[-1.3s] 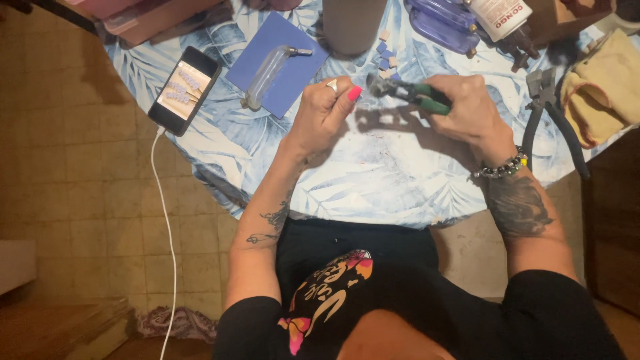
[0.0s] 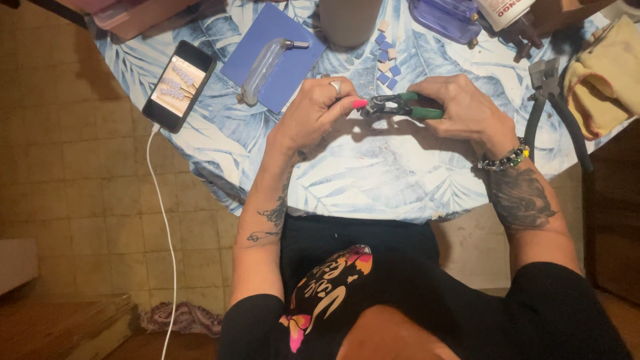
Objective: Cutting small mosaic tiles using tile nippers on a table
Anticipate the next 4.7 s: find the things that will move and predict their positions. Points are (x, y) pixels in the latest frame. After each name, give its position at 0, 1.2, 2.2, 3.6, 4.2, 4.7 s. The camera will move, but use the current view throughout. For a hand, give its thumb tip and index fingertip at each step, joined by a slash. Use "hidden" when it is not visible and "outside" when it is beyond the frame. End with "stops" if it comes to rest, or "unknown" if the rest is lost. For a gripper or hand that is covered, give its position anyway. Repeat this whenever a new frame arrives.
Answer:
green-handled tile nippers: (401, 105) (398, 100) (400, 99) (409, 87) (427, 91) (425, 88)
left hand: (363, 93)/(349, 111) (356, 86)/(348, 103) (356, 86)/(349, 106) (358, 90)/(336, 111) (356, 117)/(333, 140) (315, 137)/(305, 155)
right hand: (414, 116)/(405, 95) (410, 111)/(408, 93) (413, 106)/(416, 99) (415, 109)/(441, 83) (400, 122)/(425, 82) (315, 145)/(311, 131)

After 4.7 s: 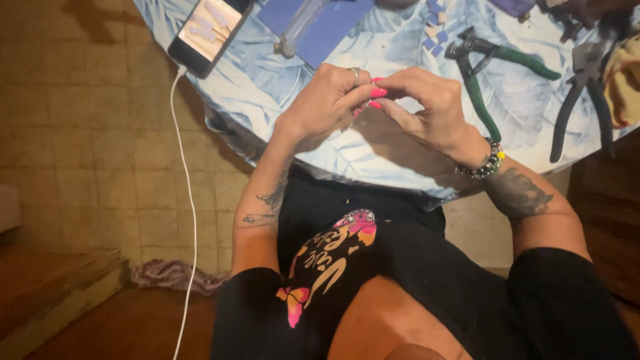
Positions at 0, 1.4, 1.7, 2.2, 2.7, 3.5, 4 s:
left hand: (382, 89)/(363, 109) (331, 121)/(323, 111) (331, 121)/(323, 111) (329, 121)/(322, 112) (327, 122)/(322, 112) (329, 122)/(324, 112) (327, 122)/(322, 105)
right hand: (373, 100)/(375, 84) (342, 110)/(349, 104) (343, 112)/(348, 103) (344, 115)/(349, 101) (345, 112)/(349, 101) (345, 110)/(349, 100) (384, 96)/(390, 77)

